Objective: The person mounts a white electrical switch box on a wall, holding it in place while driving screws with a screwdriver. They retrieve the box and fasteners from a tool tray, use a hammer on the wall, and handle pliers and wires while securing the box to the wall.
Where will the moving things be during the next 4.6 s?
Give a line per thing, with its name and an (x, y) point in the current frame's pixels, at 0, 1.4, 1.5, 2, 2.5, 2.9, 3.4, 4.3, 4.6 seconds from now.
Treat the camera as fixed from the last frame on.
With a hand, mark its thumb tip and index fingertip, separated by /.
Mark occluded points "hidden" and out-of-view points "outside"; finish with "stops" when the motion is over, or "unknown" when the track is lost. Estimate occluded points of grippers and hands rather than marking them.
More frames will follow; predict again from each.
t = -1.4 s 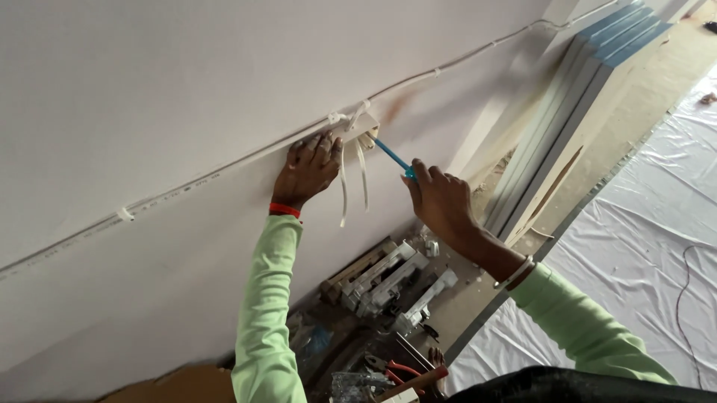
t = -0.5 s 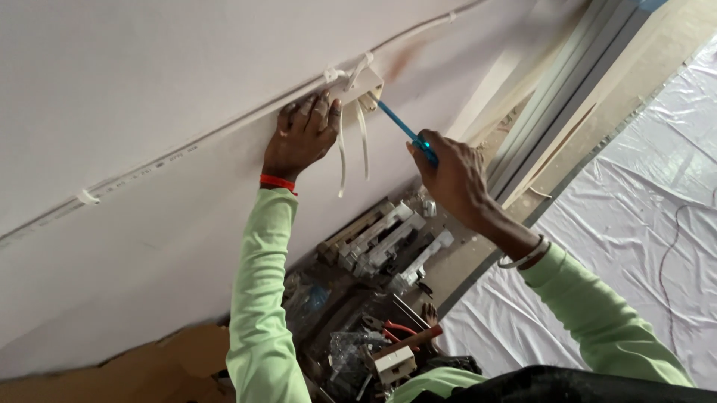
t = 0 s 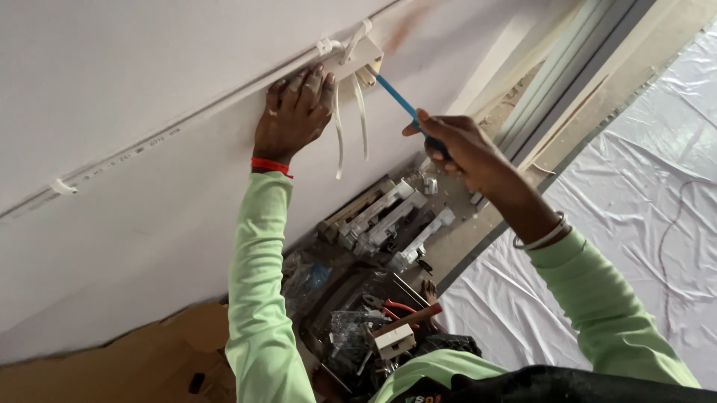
blue screwdriver: (411, 111) (372, 131) (371, 130) (367, 128) (384, 138) (397, 162) (388, 157) (363, 127) (371, 140)
white switch box: (355, 63) (350, 66) (349, 67) (351, 71) (337, 76) stops
left hand: (327, 98)/(329, 77) (317, 96)/(318, 77) (317, 97)/(318, 77) (320, 96)/(319, 79) (353, 130)/(339, 101) (385, 151)/(390, 134) (379, 151)/(387, 135) (348, 109)/(357, 100) (345, 111)/(351, 99)
right hand: (423, 115)/(407, 135) (390, 158)/(393, 130) (393, 158)/(390, 127) (383, 153)/(381, 130) (392, 139)/(386, 143) (467, 176)/(465, 163) (396, 188)/(407, 148) (372, 145)/(380, 162) (365, 169)/(388, 150)

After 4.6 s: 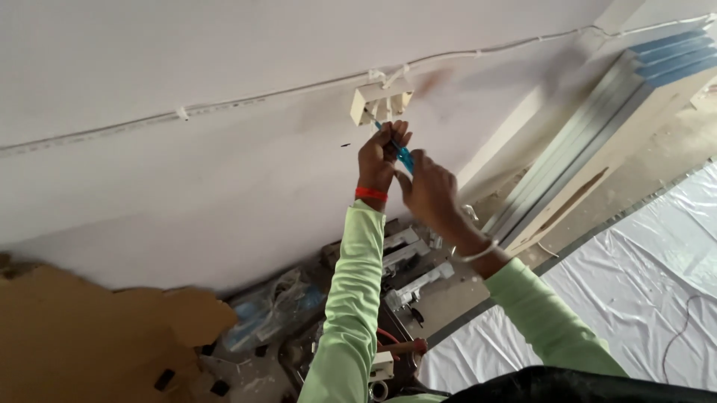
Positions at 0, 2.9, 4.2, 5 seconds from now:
blue screwdriver: (401, 153) (471, 334) (466, 308) (463, 308)
white switch box: (382, 103) (382, 103) (382, 103) (400, 107)
left hand: (386, 129)/(392, 123) (383, 131)/(380, 128) (407, 134)/(404, 123) (393, 124)/(402, 95)
right hand: (394, 167)/(414, 158) (467, 349)/(468, 357) (472, 317)/(472, 324) (471, 320)/(471, 325)

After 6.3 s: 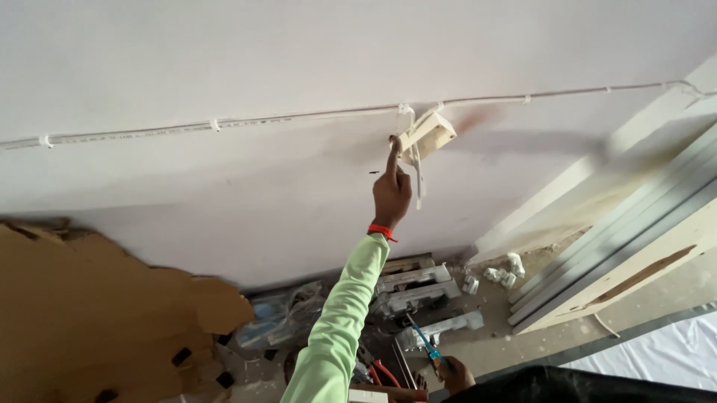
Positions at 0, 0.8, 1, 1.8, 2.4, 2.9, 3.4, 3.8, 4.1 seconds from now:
blue screwdriver: (429, 347) (420, 377) (416, 380) (405, 389) (396, 360) (393, 354) (381, 334) stops
white switch box: (367, 396) (367, 396) outside outside outside outside outside outside (323, 400)
left hand: (400, 176)/(392, 139) (378, 224)/(376, 206) (359, 350)/(368, 353) (359, 389)/(356, 386) (365, 397)/(357, 383) outside/(365, 401) outside/(315, 398) (310, 400)/(306, 394) (317, 402)/(306, 393)
right hand: (436, 359)/(437, 367) (424, 400)/(424, 400) unknown

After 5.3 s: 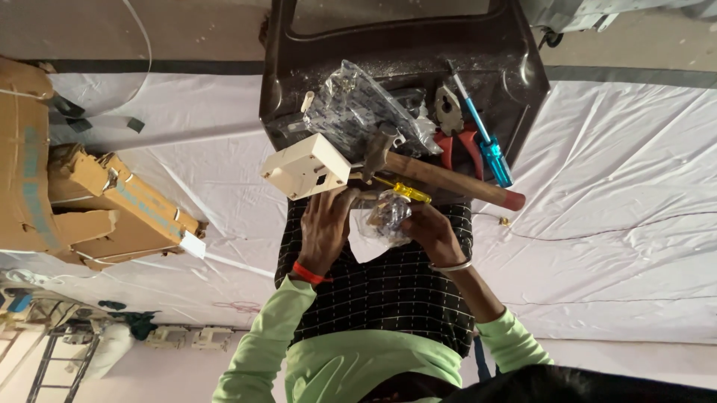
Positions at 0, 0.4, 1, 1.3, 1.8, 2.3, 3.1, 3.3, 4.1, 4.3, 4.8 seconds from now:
wooden-handled hammer: (441, 178) (441, 178) (441, 178) (441, 178) (441, 178) (441, 178) (441, 178) (441, 178) (441, 178) (441, 178) (440, 193)
small clear plastic bag of wall plugs: (388, 217) (391, 215) (390, 221) (387, 219) (386, 207) (386, 211) (386, 200) (386, 199) (382, 195) (382, 198) (381, 225)
left hand: (347, 204)/(354, 188) (381, 219)/(373, 204) (392, 223)/(381, 202) (386, 214)/(374, 200) (385, 222)/(382, 200) (390, 220)/(377, 202) (384, 214)/(376, 206) (383, 215)/(376, 210) (386, 224)/(389, 216) (380, 224)/(384, 212) (378, 224)/(366, 213)
right hand: (406, 225)/(401, 214) (420, 220)/(413, 209) (422, 221)/(413, 213) (416, 220)/(413, 201) (393, 217)/(403, 200) (407, 218)/(399, 200) (402, 219)/(398, 199) (400, 223)/(397, 196) (393, 221)/(391, 191) (409, 221)/(408, 198) (458, 199)/(477, 185)

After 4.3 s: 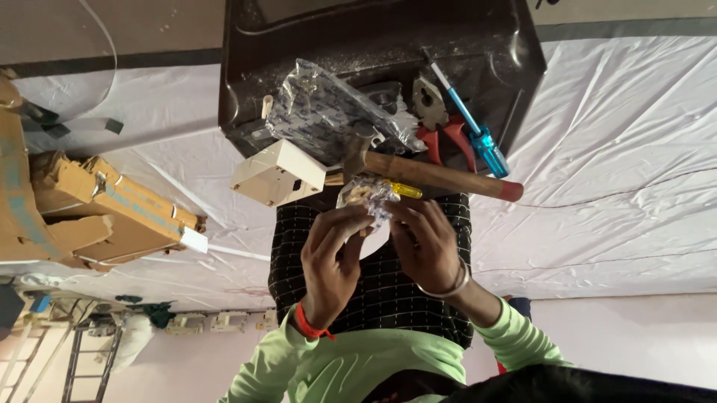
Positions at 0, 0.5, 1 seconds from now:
wooden-handled hammer: (429, 175) (427, 189) (430, 229)
small clear plastic bag of wall plugs: (369, 199) (371, 227) (371, 227)
small wooden wall plug: (365, 229) (355, 222) (330, 270)
left hand: (366, 228)/(368, 217) (361, 231)/(346, 220) (326, 271)/(324, 255)
right hand: (396, 223)/(391, 200) (446, 195)/(462, 179) (436, 246)/(443, 219)

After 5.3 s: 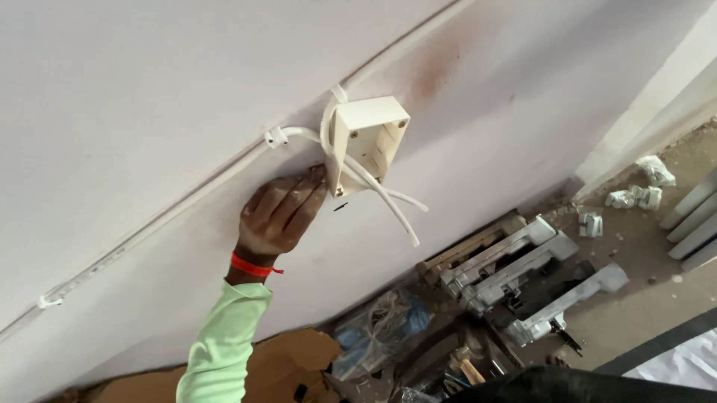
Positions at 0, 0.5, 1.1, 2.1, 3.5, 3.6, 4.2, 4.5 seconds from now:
wooden-handled hammer: hidden (451, 354) (432, 321) (396, 280) (386, 263) (404, 278) (405, 270) (406, 264)
small wooden wall plug: hidden hidden hidden (332, 191) (333, 178) (335, 175) hidden hidden
left hand: (318, 189)/(325, 180) (330, 197)/(328, 192) (324, 189)/(322, 191) (317, 191)/(314, 196) (315, 194)/(329, 173) (314, 191)/(333, 166) (328, 186)/(331, 173) (326, 176)/(330, 168)

